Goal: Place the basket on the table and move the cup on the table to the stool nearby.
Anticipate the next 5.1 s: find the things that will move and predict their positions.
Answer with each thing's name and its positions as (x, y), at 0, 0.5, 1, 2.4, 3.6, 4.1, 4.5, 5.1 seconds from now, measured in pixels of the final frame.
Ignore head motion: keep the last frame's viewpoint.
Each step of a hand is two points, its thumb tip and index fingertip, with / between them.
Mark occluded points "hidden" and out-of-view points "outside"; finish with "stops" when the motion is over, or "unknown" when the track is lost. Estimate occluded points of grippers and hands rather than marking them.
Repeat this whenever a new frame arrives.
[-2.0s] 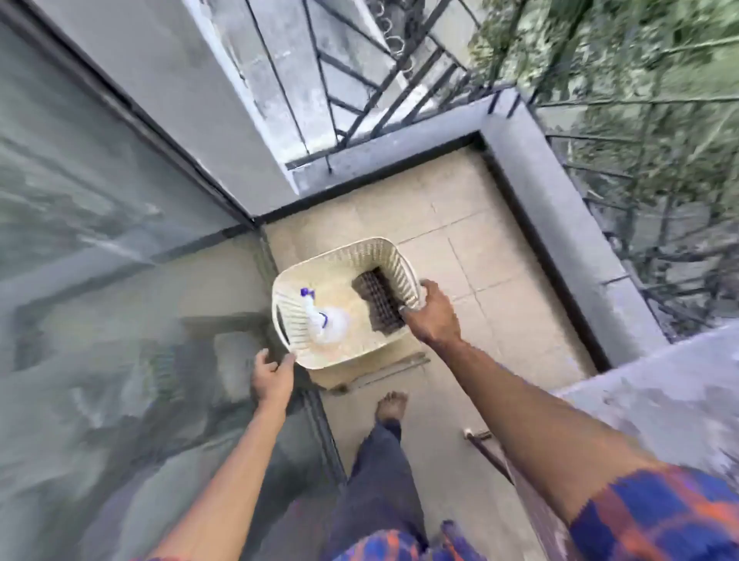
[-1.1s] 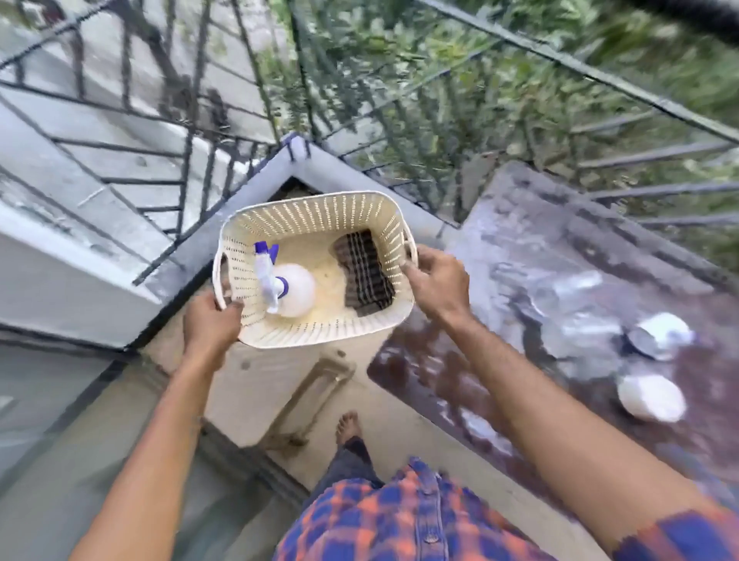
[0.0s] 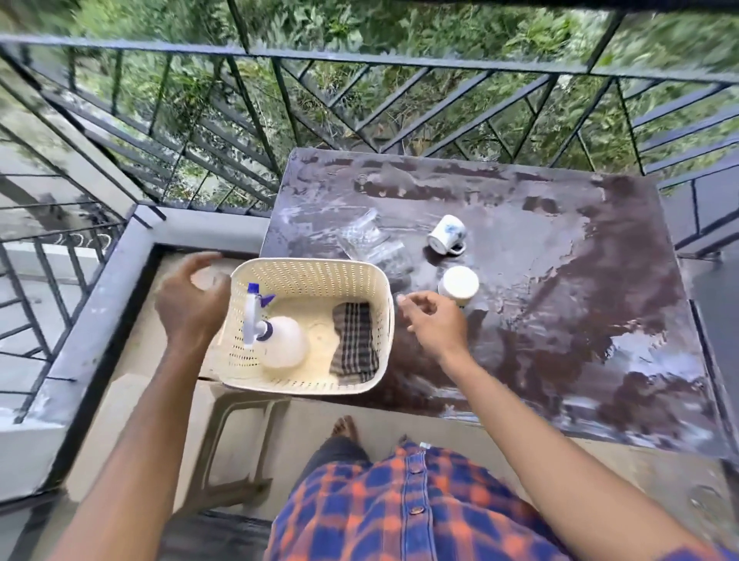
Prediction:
clear drinking glass: (360, 232) (367, 228) (357, 233) (123, 484) (135, 478) stops
clear drinking glass: (389, 259) (385, 263) (381, 264) (151, 413) (164, 418) stops
white mug with blue print: (447, 235) (447, 235) (447, 235) (447, 235) (447, 235) (447, 235) (451, 231) (373, 180)
cream handleless cup: (458, 285) (458, 285) (458, 285) (458, 285) (458, 285) (458, 285) (452, 282) (466, 226)
left hand: (222, 277)/(220, 258) (372, 237)/(358, 210) (374, 230)/(350, 217) (139, 475)/(95, 489) (46, 319)/(55, 321) (418, 219)/(406, 208) (468, 245)/(446, 213) (389, 199)/(367, 172)
right hand: (396, 295)/(404, 303) (379, 238)/(407, 252) (373, 230)/(405, 238) (145, 437)/(134, 402) (84, 302)/(101, 290) (462, 236)/(479, 229) (437, 285)/(466, 260) (453, 234)/(469, 208)

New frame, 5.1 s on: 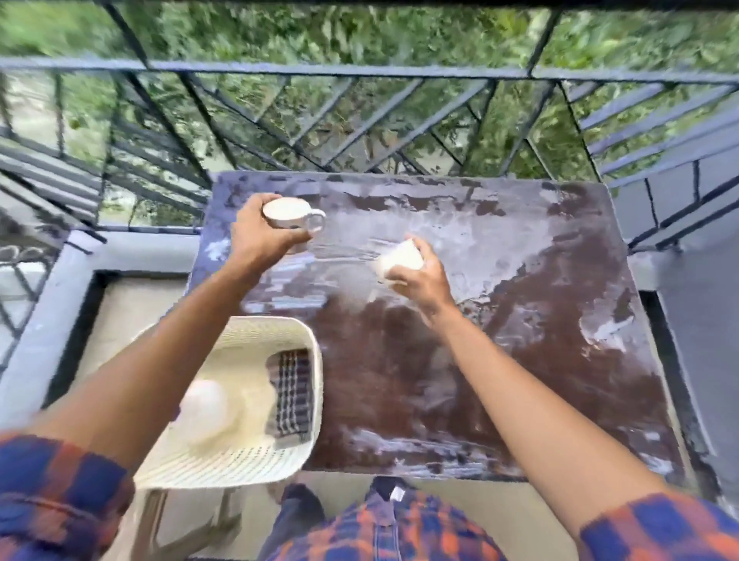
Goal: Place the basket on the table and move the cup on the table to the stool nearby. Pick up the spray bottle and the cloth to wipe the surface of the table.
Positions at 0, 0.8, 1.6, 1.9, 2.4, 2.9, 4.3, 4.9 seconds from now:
white spray bottle with blue nozzle: (201, 411) (201, 411) (201, 411) (201, 411) (201, 411) (201, 411) (171, 386) (311, 340)
dark checked cloth: (290, 394) (290, 394) (290, 394) (290, 394) (290, 394) (290, 394) (249, 396) (473, 353)
white mug with blue print: (290, 216) outside (4, 554) (23, 547) (9, 558) (9, 558) (9, 558) hidden
cream handleless cup: (400, 260) outside (31, 487) (49, 488) stops
left hand: (308, 239)/(282, 207) outside (24, 547)/outside (41, 549)/(10, 551) outside outside (137, 323)/(158, 327) (300, 244)/(315, 251)
right hand: (382, 276)/(401, 241) outside (44, 490)/(14, 484) (65, 488)/(31, 485) outside outside (241, 375)/(243, 380) (485, 340)/(475, 335)

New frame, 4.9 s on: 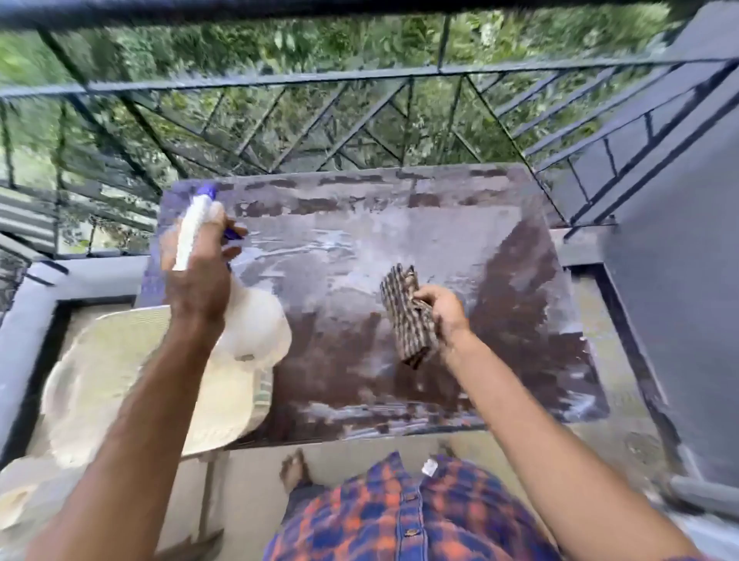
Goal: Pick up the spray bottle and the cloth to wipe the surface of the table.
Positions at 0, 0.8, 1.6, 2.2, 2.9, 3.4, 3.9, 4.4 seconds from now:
white spray bottle with blue nozzle: (240, 303) (411, 282) (414, 225) (412, 215) (381, 231) (378, 237) (405, 237) (424, 249)
dark checked cloth: (406, 315) (491, 236) (500, 168) (509, 166) (499, 168) (490, 180) (482, 205) (493, 204)
left hand: (212, 209)/(228, 216) (401, 217)/(415, 231) (416, 170)/(423, 181) (416, 161)/(422, 167) (382, 174)/(387, 185) (377, 180)/(383, 189) (403, 179)/(410, 190) (420, 188)/(427, 201)
right hand: (410, 298)/(406, 298) (482, 261)/(496, 237) (492, 181)/(512, 166) (510, 178)/(520, 162) (497, 185)/(511, 164) (493, 190)/(501, 177) (484, 222)/(490, 203) (502, 221)/(503, 199)

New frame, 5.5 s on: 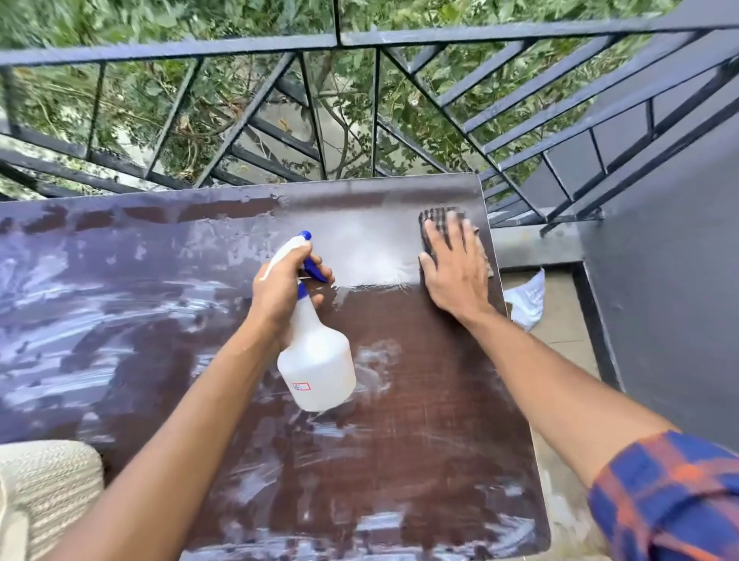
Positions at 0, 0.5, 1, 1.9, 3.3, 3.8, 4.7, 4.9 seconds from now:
white spray bottle with blue nozzle: (313, 345) (255, 349) (139, 299) (78, 321) (87, 344) (58, 376) (85, 407) (106, 411)
dark checked cloth: (442, 227) (391, 187) (254, 191) (228, 218) (335, 188) (184, 285) (301, 255) (223, 315)
left hand: (310, 245)/(318, 261) (239, 247)/(250, 264) (123, 197)/(129, 212) (79, 219)/(87, 228) (85, 239)/(95, 253) (60, 261)/(71, 279) (77, 287)/(91, 304) (115, 289)/(121, 312)
right hand: (426, 259)/(433, 226) (369, 206)/(377, 173) (222, 203)/(231, 176) (223, 248)/(223, 214) (323, 205)/(332, 175) (167, 319)/(148, 288) (283, 273)/(290, 245) (198, 348)/(189, 321)

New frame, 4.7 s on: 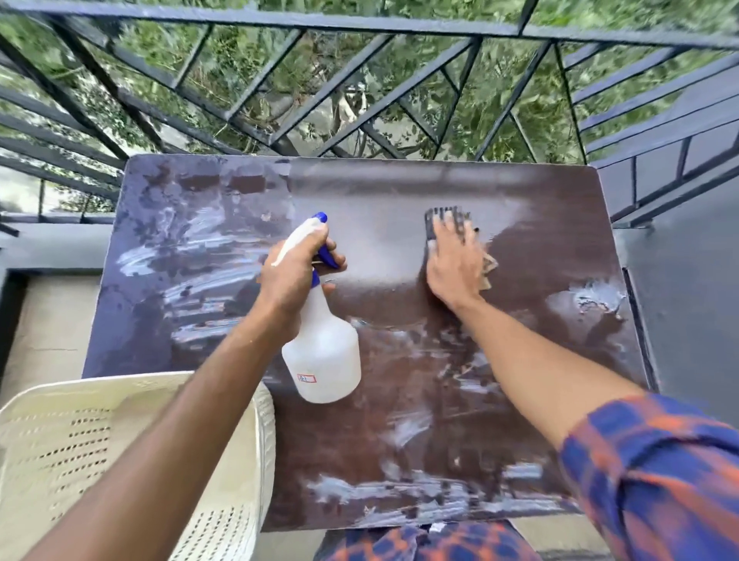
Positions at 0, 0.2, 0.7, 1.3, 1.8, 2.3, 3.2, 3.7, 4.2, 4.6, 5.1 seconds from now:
white spray bottle with blue nozzle: (320, 335) (341, 340) (419, 351) (525, 363) (589, 377) (596, 361) (504, 274) (482, 292) (465, 322) (455, 384) (502, 493)
dark checked cloth: (450, 227) (381, 275) (462, 266) (592, 270) (623, 276) (636, 330) (517, 179) (496, 190) (604, 229) (514, 309) (630, 384)
left hand: (321, 227)/(331, 244) (352, 232)/(361, 252) (440, 246)/(451, 268) (552, 265)/(557, 283) (615, 280)/(620, 301) (610, 269)/(624, 283) (510, 191)/(518, 203) (490, 208)/(497, 220) (474, 230)/(481, 243) (468, 286)/(477, 304) (508, 372)/(522, 396)
right hand: (433, 242)/(436, 217) (358, 304)/(347, 278) (451, 296)/(448, 264) (569, 296)/(568, 266) (614, 303)/(610, 277) (625, 357)/(623, 324) (500, 205)/(495, 179) (460, 200)/(454, 167) (583, 253)/(593, 230) (500, 350)/(493, 318) (588, 404)/(607, 377)

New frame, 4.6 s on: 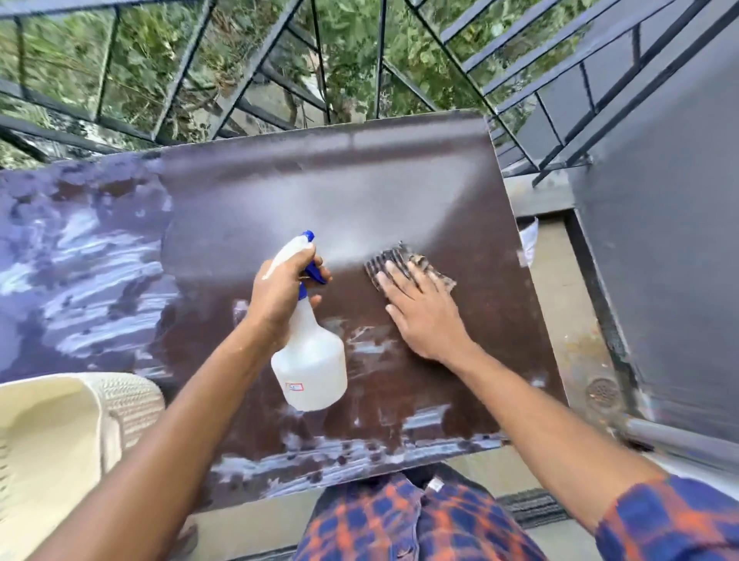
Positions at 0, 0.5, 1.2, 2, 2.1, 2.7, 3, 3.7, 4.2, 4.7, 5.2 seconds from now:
white spray bottle with blue nozzle: (307, 347) (347, 444) (215, 445) (124, 455) (122, 453) (127, 427) (142, 408) (157, 352) (155, 439) outside outside
dark checked cloth: (402, 265) (523, 320) (495, 311) (258, 316) (255, 353) (230, 336) (180, 242) (165, 146) (239, 325) (203, 331) (220, 421)
left hand: (312, 248)/(320, 265) (342, 326)/(356, 347) (208, 322)/(216, 344) (78, 325)/(95, 342) (78, 324)/(91, 343) (42, 318)/(55, 331) (43, 315)/(64, 324) (70, 265)/(91, 274) (84, 332)/(108, 341) (67, 555)/(99, 556) outside
right hand: (392, 308)/(384, 278) (485, 346)/(505, 317) (461, 325)/(483, 304) (245, 362)/(230, 329) (259, 406)/(234, 377) (242, 388)/(215, 374) (190, 273)/(166, 256) (173, 174)/(148, 155) (236, 387)/(203, 364) (217, 373)/(189, 353) (241, 462)/(203, 451)

